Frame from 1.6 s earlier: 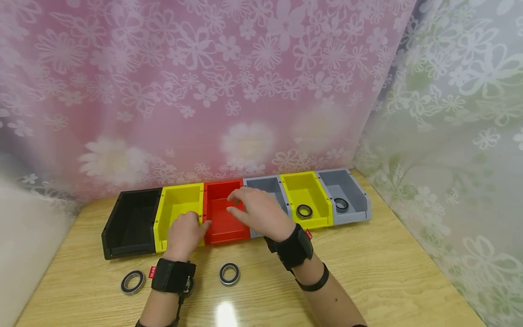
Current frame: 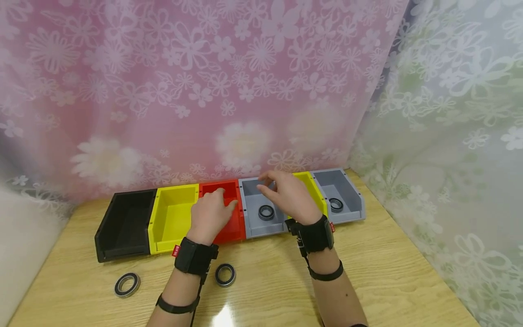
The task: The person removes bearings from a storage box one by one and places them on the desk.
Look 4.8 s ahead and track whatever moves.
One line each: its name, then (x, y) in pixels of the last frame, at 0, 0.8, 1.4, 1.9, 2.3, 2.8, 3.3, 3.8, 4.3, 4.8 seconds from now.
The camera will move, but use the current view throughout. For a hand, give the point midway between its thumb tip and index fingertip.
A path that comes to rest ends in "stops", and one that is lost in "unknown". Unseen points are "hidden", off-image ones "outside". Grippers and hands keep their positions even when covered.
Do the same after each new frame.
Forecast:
black and silver ring bearing: (266, 213) (266, 213) (266, 213) (266, 213) (266, 213) (263, 215) (260, 217) (257, 220) stops
left hand: (234, 200) (249, 219) stops
right hand: (261, 186) (262, 186) (261, 188) (261, 195) (260, 200) (259, 206) (259, 216) (260, 217) stops

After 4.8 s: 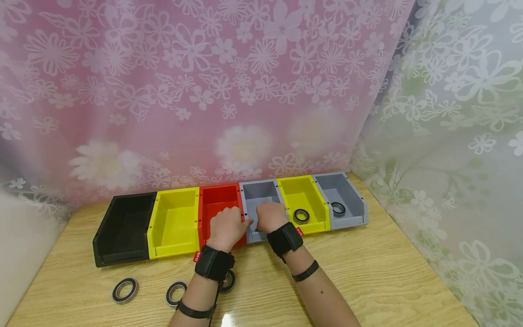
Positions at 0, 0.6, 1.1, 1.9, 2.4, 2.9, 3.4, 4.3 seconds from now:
black and silver ring bearing: (260, 227) (259, 224) (258, 219) (259, 211) (260, 206) (260, 206) (259, 210) (270, 250)
right hand: (263, 224) (263, 222) (261, 220) (261, 213) (262, 207) (260, 208) (260, 212) (271, 252)

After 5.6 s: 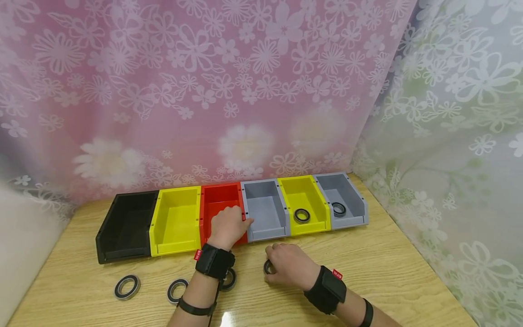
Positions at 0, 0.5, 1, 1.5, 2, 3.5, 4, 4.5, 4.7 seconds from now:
left hand: (251, 224) (251, 224) (251, 223) (251, 224) (251, 224) (250, 219) (248, 191) (275, 200) (283, 208)
right hand: (272, 270) (271, 271) (271, 270) (270, 268) (270, 226) (297, 184) (305, 184) stops

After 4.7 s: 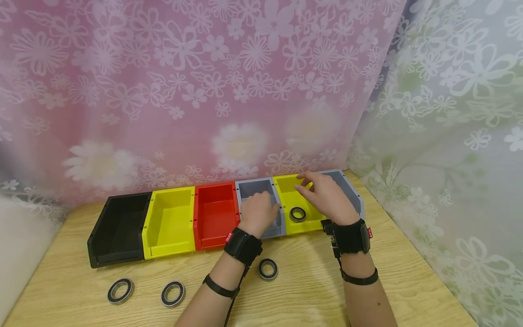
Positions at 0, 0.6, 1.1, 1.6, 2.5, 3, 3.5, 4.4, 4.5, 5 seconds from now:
black and silver ring bearing: (297, 214) (297, 214) (297, 214) (297, 214) (295, 211) (295, 211) (294, 207) (299, 194) (299, 195) (303, 201)
left hand: (278, 207) (287, 213) (289, 215) (288, 216) (289, 217) stops
right hand: (299, 184) (300, 184) (297, 188) (292, 198) (294, 212) (297, 216) (295, 210) (297, 197) (296, 198) (302, 201)

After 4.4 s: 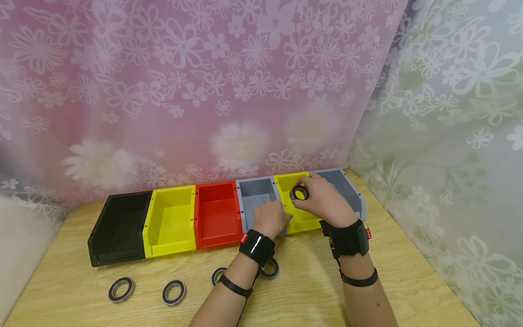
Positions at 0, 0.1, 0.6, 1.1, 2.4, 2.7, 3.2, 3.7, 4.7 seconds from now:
black and silver ring bearing: (300, 193) (300, 194) (305, 200) (310, 219) (302, 257) (301, 258) (302, 261) (305, 262) (306, 263)
right hand: (298, 196) (297, 197) (303, 200) (310, 221) (306, 260) (306, 262) (306, 263) (303, 255) (287, 202)

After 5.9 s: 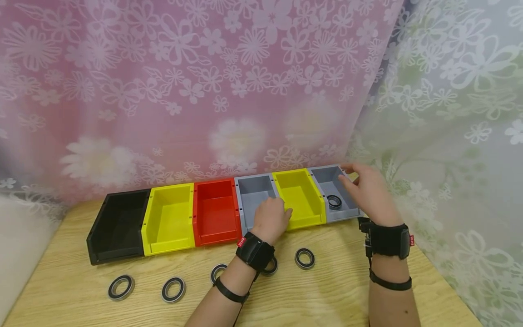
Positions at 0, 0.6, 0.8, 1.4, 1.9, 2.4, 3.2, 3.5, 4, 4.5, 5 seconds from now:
left hand: (291, 214) (315, 200) (321, 202) (332, 204) (329, 205) stops
right hand: (342, 172) (344, 174) (344, 175) (337, 179) (335, 180) (334, 179) (332, 195) stops

